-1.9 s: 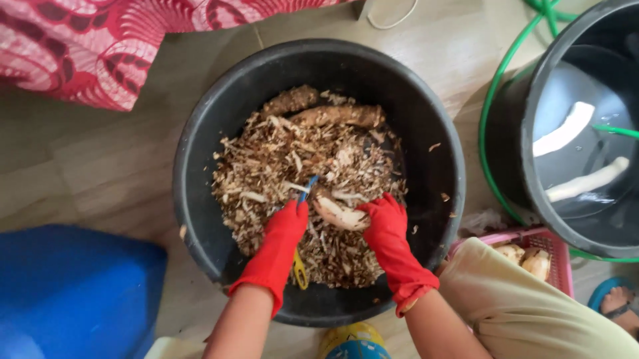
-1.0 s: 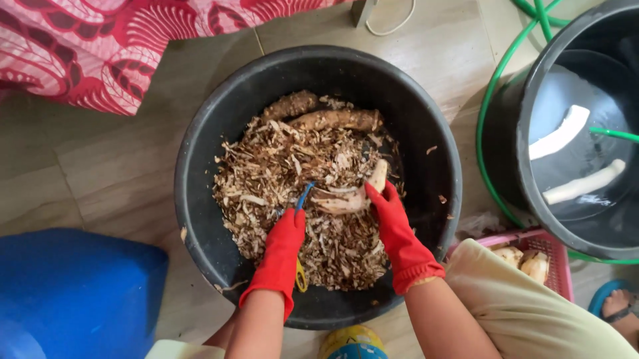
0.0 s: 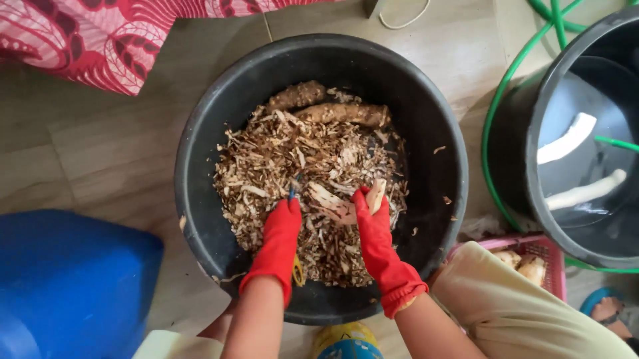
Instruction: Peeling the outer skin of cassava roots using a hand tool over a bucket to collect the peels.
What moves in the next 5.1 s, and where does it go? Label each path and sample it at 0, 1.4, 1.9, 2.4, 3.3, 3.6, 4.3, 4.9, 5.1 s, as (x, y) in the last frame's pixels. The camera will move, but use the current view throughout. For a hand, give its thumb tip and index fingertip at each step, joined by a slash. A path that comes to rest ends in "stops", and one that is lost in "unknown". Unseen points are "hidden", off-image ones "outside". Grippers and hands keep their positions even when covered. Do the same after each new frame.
blue peeler: (292, 196) (320, 212) (304, 201) (314, 186) (313, 194) (310, 198) (306, 199) stops
left hand: (295, 199)/(290, 205) (319, 221)/(316, 223) (306, 206)/(300, 214) (314, 195)/(309, 203) (322, 203)/(325, 215) (318, 207)/(323, 220) (307, 205)/(301, 210) (304, 212)/(299, 217) (308, 211)/(306, 217)
right hand: (354, 194)/(361, 191) (370, 187)/(377, 194) (382, 196)/(374, 204) (386, 196)/(375, 207) (385, 202)/(377, 213) (390, 200)/(378, 214) (381, 202)/(384, 203) (368, 207)/(376, 202) (340, 216)/(347, 210)

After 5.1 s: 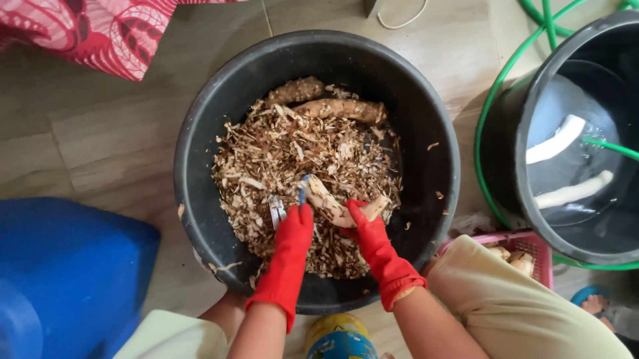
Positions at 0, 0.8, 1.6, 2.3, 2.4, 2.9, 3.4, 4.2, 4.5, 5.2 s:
curved, mostly peeled cassava root: (342, 214) (375, 255) (390, 313) (384, 294) (390, 290) (388, 281) outside outside outside outside
blue peeler: (302, 196) (345, 246) (323, 253) (320, 304) stops
yellow-handled metal peeling knife: (278, 217) (278, 217) (278, 217) (279, 219) (284, 218) (286, 222) (285, 203) (412, 215) (426, 222) (426, 221)
left hand: (305, 204)/(303, 211) (353, 253)/(343, 245) (332, 250)/(323, 253) (292, 242)/(281, 239) (295, 243)/(270, 230) (297, 244)/(282, 235) (346, 320)/(358, 325) (392, 325)/(436, 277) (405, 315)/(448, 253) (401, 313)/(446, 255)
right hand: (336, 207)/(343, 203) (397, 239)/(389, 231) (391, 312)/(410, 307) (390, 277)/(398, 265) (405, 269)/(405, 261) (434, 264)/(411, 256) outside/(620, 270) outside/(584, 109) outside/(617, 111) outside/(616, 119)

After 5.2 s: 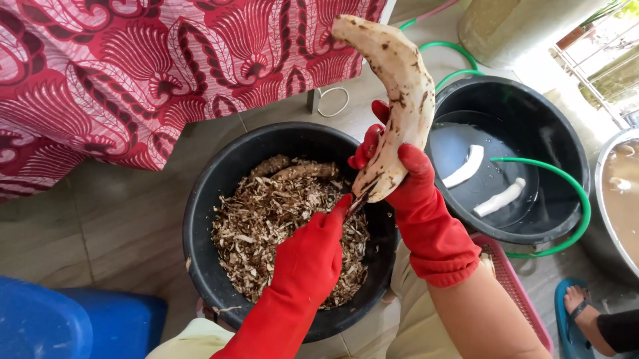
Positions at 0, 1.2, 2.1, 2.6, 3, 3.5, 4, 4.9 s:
curved, mostly peeled cassava root: (411, 100) (413, 98) (403, 100) (382, 108) (382, 110) (367, 120) (363, 117) (369, 114)
yellow-handled metal peeling knife: (354, 204) (354, 205) (342, 204) (338, 205) (340, 207) (345, 214) (342, 213) (334, 215)
left hand: (333, 240)/(346, 197) (332, 239)/(349, 197) (333, 230)/(341, 200) (333, 226)/(335, 211) (335, 229)/(338, 213) (337, 231)/(351, 227) (340, 231)/(356, 226) (328, 233)/(329, 220)
right hand: (406, 153)/(374, 107) (407, 147)/(377, 103) (404, 137)/(369, 104) (390, 149)/(345, 120) (391, 150)/(346, 121) (382, 157)/(335, 132) (372, 150)/(338, 123) (382, 142)/(339, 120)

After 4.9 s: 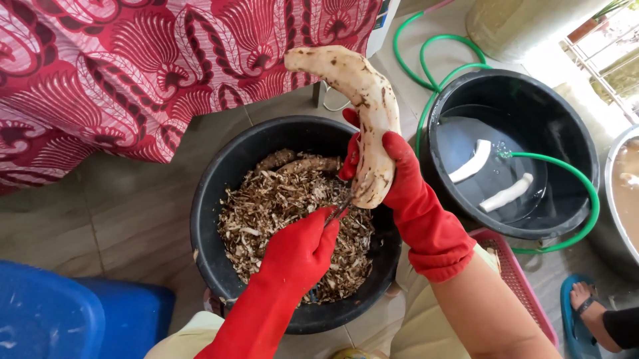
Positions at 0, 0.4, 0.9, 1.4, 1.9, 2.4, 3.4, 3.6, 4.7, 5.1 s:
curved, mostly peeled cassava root: (375, 108) (367, 118) (369, 112) (379, 106) (369, 108) (395, 103) (361, 124) (338, 136) (337, 142) (328, 162)
yellow-handled metal peeling knife: (339, 209) (345, 212) (344, 212) (341, 207) (346, 206) (328, 198) (346, 217) (338, 185) (327, 202) (293, 174)
left hand: (334, 227)/(334, 214) (346, 227)/(341, 216) (337, 235)/(338, 212) (337, 230)/(336, 217) (336, 231)/(336, 214) (322, 218)/(328, 189) (355, 231)/(351, 189) (348, 198)/(337, 169) (338, 216)/(328, 185) (306, 182)/(290, 155)
right hand: (388, 136)/(346, 114) (386, 138)/(340, 120) (378, 133)/(343, 116) (388, 128)/(352, 107) (379, 137)/(350, 110) (418, 125)/(367, 103) (367, 150)/(337, 159) (362, 137)/(334, 171) (367, 150)/(321, 162) (350, 155)/(318, 178)

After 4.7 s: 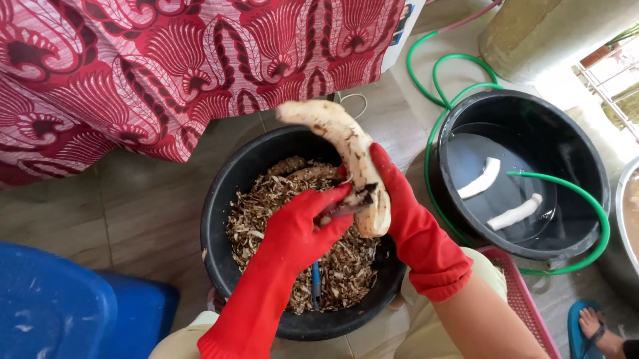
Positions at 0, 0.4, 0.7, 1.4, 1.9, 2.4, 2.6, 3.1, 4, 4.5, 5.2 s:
curved, mostly peeled cassava root: (354, 150) (343, 169) (337, 171) (336, 181) (346, 185) (360, 202) (365, 189) (566, 260) hidden hidden hidden
yellow-handled metal peeling knife: (342, 206) (310, 178) (300, 173) (287, 173) (299, 181) (302, 176) (295, 185) (298, 225) (303, 228) (303, 250) (287, 233)
long brown unpeeled cassava root: (312, 174) (312, 174) (312, 174) (312, 174) (312, 174) (312, 174) (312, 174) (312, 174) (312, 174) (307, 176) (308, 225)
left hand: (353, 220)/(344, 190) (322, 186)/(308, 159) (311, 178)/(299, 154) (304, 174)/(288, 158) (312, 185)/(301, 160) (306, 190)/(299, 150) (307, 190)/(291, 163) (309, 228)/(297, 222) (310, 236)/(296, 237) (306, 263)/(294, 244) (288, 243)/(281, 237)
right hand: (383, 158)/(337, 168) (365, 163)/(332, 183) (356, 166)/(326, 191) (357, 178)/(333, 200) (362, 175)/(345, 193) (391, 195)/(370, 201) (417, 194)/(411, 182) (524, 276)/(533, 226) (379, 174)/(382, 163) (338, 191)/(332, 170) (347, 273)/(347, 240)

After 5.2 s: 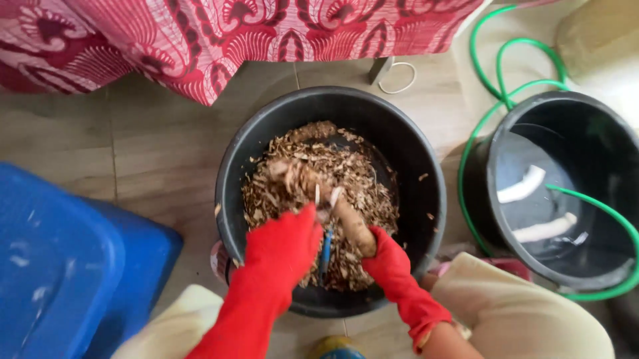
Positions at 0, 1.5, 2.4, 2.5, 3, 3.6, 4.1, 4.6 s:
yellow-handled metal peeling knife: (318, 214) (246, 167) (272, 184) (275, 181) (282, 177) (374, 237) (381, 241) (388, 258)
long brown unpeeled cassava root: (334, 204) (371, 249) (380, 246) (381, 242) (390, 226) (376, 236) (366, 227) (364, 229)
left hand: (320, 227)/(310, 216) (266, 154)/(247, 112) (281, 160)/(284, 143) (280, 161)/(281, 147) (293, 186)/(280, 160) (401, 288)/(374, 198) (403, 280)/(384, 211) (402, 281)/(397, 236)
right hand: (363, 261)/(368, 227) (417, 317)/(393, 276) (412, 315)/(404, 296) (410, 309)/(406, 283) (412, 277)/(400, 276) (388, 216)/(367, 221) (383, 225)/(366, 227) (384, 252)/(372, 255)

